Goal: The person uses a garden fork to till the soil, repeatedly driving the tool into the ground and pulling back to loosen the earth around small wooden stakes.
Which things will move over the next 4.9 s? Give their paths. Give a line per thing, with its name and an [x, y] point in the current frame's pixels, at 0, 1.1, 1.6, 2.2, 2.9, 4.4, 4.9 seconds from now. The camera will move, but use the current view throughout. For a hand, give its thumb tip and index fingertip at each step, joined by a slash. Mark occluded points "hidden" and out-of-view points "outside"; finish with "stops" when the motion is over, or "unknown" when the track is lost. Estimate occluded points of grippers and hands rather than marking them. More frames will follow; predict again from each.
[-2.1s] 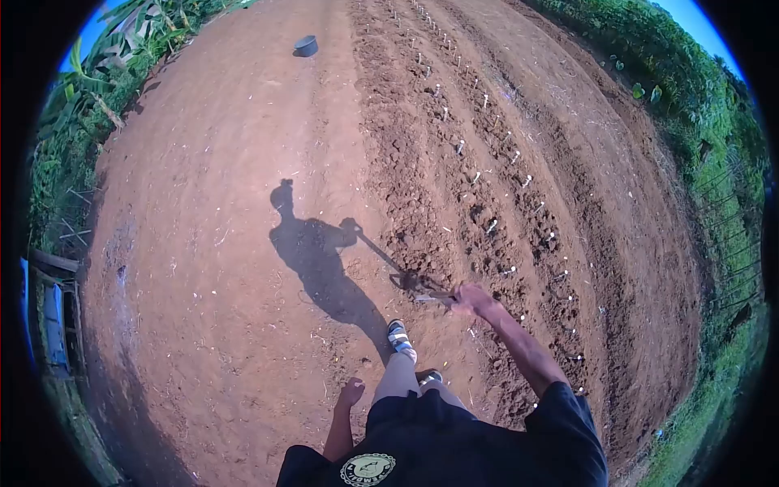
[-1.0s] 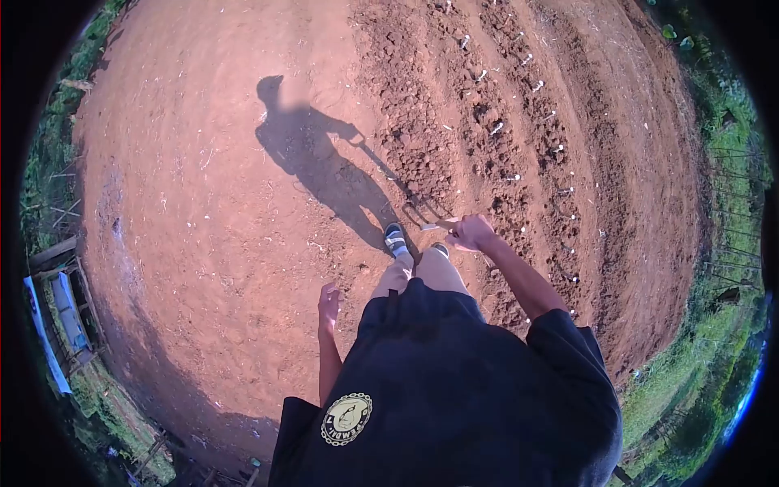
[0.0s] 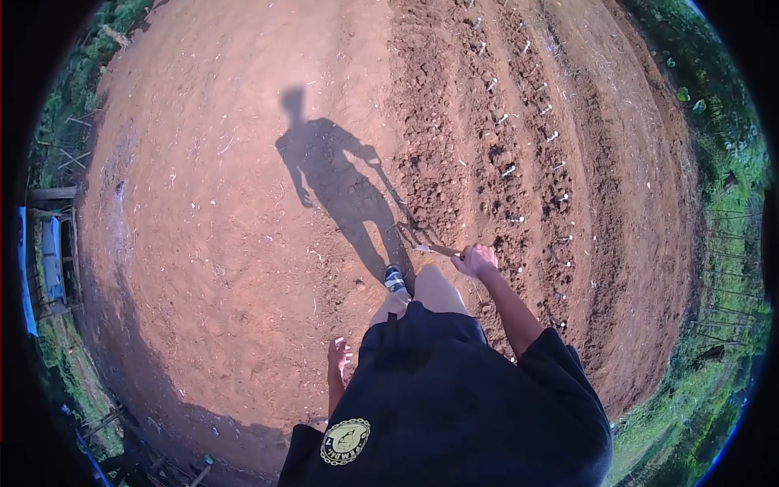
garden fork with wooden handle: [439, 250] [463, 232] [463, 232] [466, 257] [434, 289] [437, 303] [432, 309]
left hand: [344, 342]/[344, 340] [356, 289]/[356, 285] [354, 303]/[353, 297] [369, 348]/[366, 340] [415, 350]/[412, 345] [342, 395]/[342, 390] [325, 354]/[326, 350]
right hand: [454, 259]/[465, 258] [459, 253]/[468, 260] [468, 250]/[472, 254] [459, 281]/[468, 281] [442, 360]/[444, 362] [450, 315]/[461, 310] [448, 307]/[458, 302]

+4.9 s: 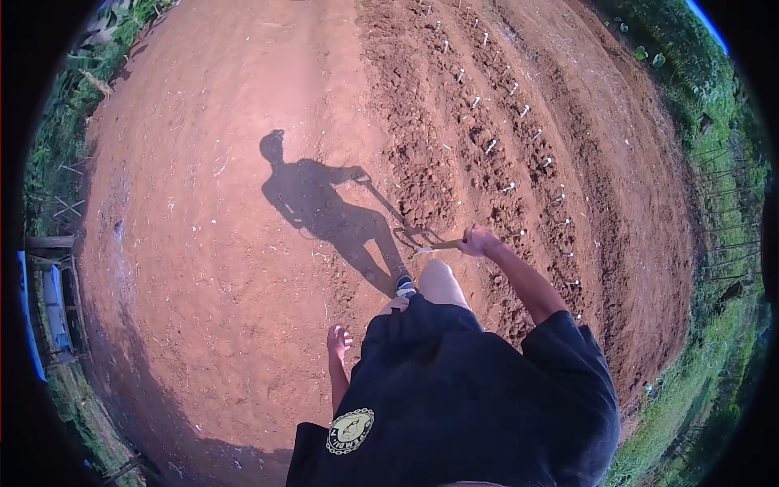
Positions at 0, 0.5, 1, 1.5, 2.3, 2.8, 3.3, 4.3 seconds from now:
garden fork with wooden handle: [444, 246] [449, 236] [443, 221] [447, 218] [453, 185] [450, 186] [450, 240] [445, 279]
left hand: [342, 327]/[342, 325] [358, 345]/[357, 342] [340, 343]/[339, 340] [356, 328]/[357, 326] [366, 276]/[364, 274] [340, 294]/[336, 292] [343, 357]/[341, 354] [377, 389]/[373, 387]
right hand: [459, 238]/[468, 236] [472, 221]/[489, 223] [444, 204]/[461, 203] [444, 218]/[459, 217] [457, 192]/[467, 199] [450, 172]/[459, 176] [451, 274]/[457, 275] [459, 349]/[463, 350]

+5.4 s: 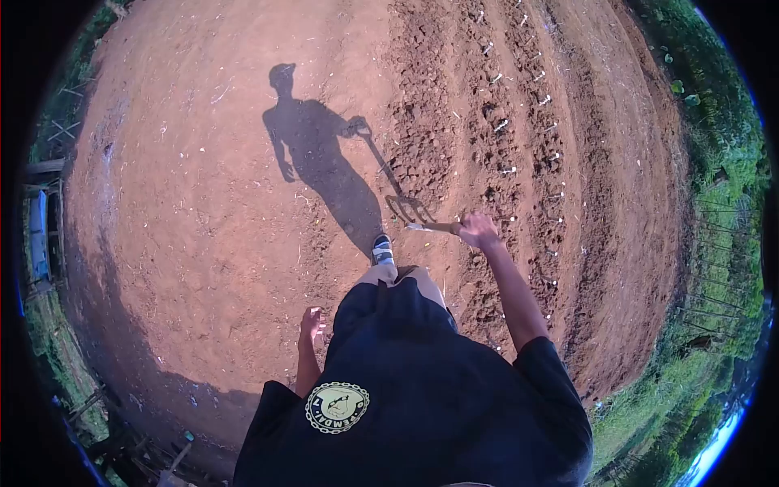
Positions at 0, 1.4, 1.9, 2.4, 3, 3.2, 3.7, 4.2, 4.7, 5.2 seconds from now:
garden fork with wooden handle: [438, 226] [443, 207] [452, 202] [445, 199] [439, 197] [439, 199] [441, 243] [416, 264] [424, 261] [448, 224]
left hand: [321, 311]/[320, 308] [330, 293]/[331, 291] [330, 277]/[330, 275] [364, 226]/[365, 224] [323, 288]/[323, 286] [324, 299]/[324, 297] [344, 301]/[345, 296] [392, 298]/[391, 292] [390, 308]/[389, 298] [319, 311]/[316, 306]
right hand: [457, 221]/[465, 222] [454, 206]/[468, 212] [451, 215]/[461, 220] [431, 234]/[439, 234] [436, 221]/[444, 227] [434, 221]/[442, 226] [426, 288]/[432, 290] [415, 340]/[418, 338] [421, 335]/[422, 336] [455, 244]/[460, 237]

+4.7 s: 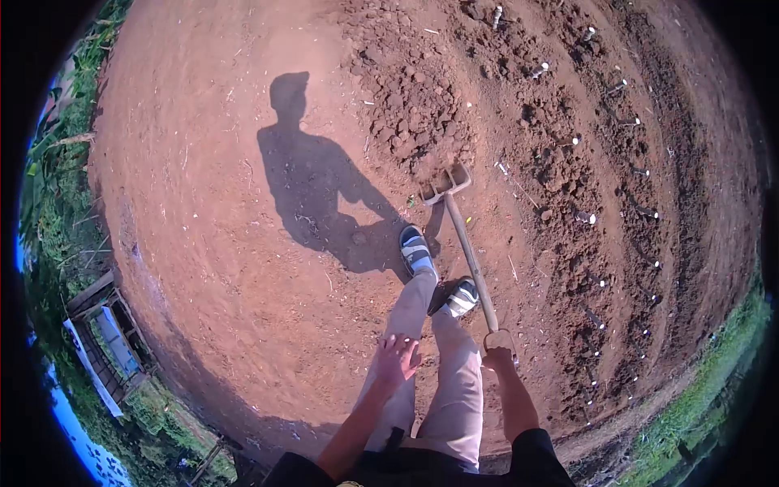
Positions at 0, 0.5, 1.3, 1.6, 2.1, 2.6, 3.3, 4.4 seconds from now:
garden fork with wooden handle: [469, 250] [389, 272] [390, 288] [397, 296] [405, 326] [268, 469] [402, 261] [389, 326]
left hand: [418, 358]/[413, 344] [314, 392]/[312, 385] [293, 376]/[297, 369] [288, 376]/[291, 370] [343, 421]/[346, 413] [337, 436]/[342, 427] [347, 438]/[348, 429] [377, 453]/[376, 443]
right hand: [486, 360]/[490, 358] [423, 324]/[442, 291] [412, 301]/[466, 269] [406, 318]/[460, 279] [447, 356]/[477, 317] outside [428, 307]/[464, 269] [417, 373]/[463, 338]

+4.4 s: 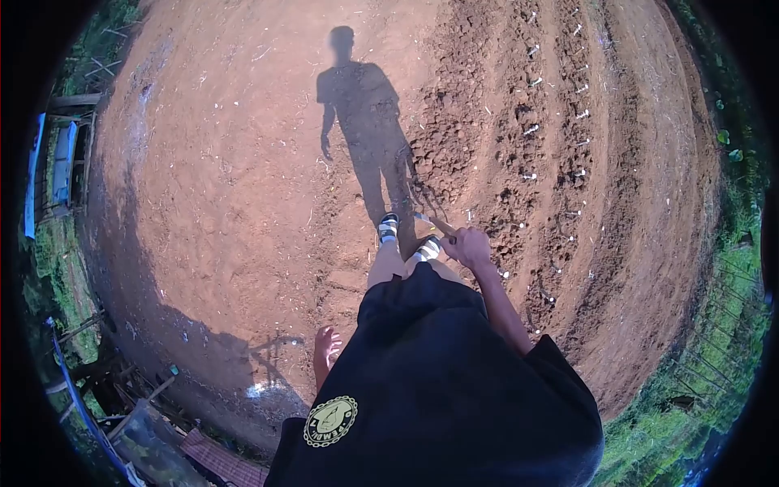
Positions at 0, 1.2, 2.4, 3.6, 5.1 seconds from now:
garden fork with wooden handle: [441, 225] [435, 218] [434, 213] [419, 258] [424, 257]
left hand: [332, 327]/[330, 324] [327, 320]/[326, 318] [312, 247]/[313, 245] [320, 286]/[321, 282] [316, 299]/[316, 299]
right hand: [444, 239]/[455, 240] [439, 230]/[455, 225] [419, 240]/[432, 244] [397, 328]/[400, 329] [437, 262]/[451, 269]

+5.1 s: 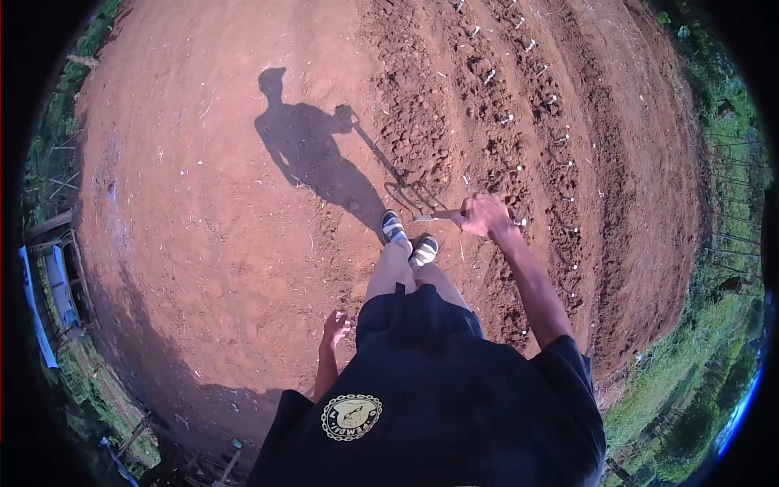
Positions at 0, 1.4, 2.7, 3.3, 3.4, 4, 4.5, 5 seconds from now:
garden fork with wooden handle: [442, 215] [431, 181] [427, 178] [429, 244] [427, 246] [449, 208] [449, 228] [443, 211]
left hand: [346, 314]/[346, 314] [328, 285]/[330, 284] [302, 314]/[302, 310] [342, 346]/[341, 342] [344, 350]/[344, 345] [338, 353]/[340, 350] [339, 336]/[340, 334] [335, 336]/[336, 335]
right hand: [457, 215]/[474, 218] [433, 188]/[447, 190] [421, 195]/[433, 197] [426, 315]/[430, 314] [424, 315]/[428, 311] [453, 239]/[459, 237] [457, 227]/[479, 228] [436, 192]/[455, 196]

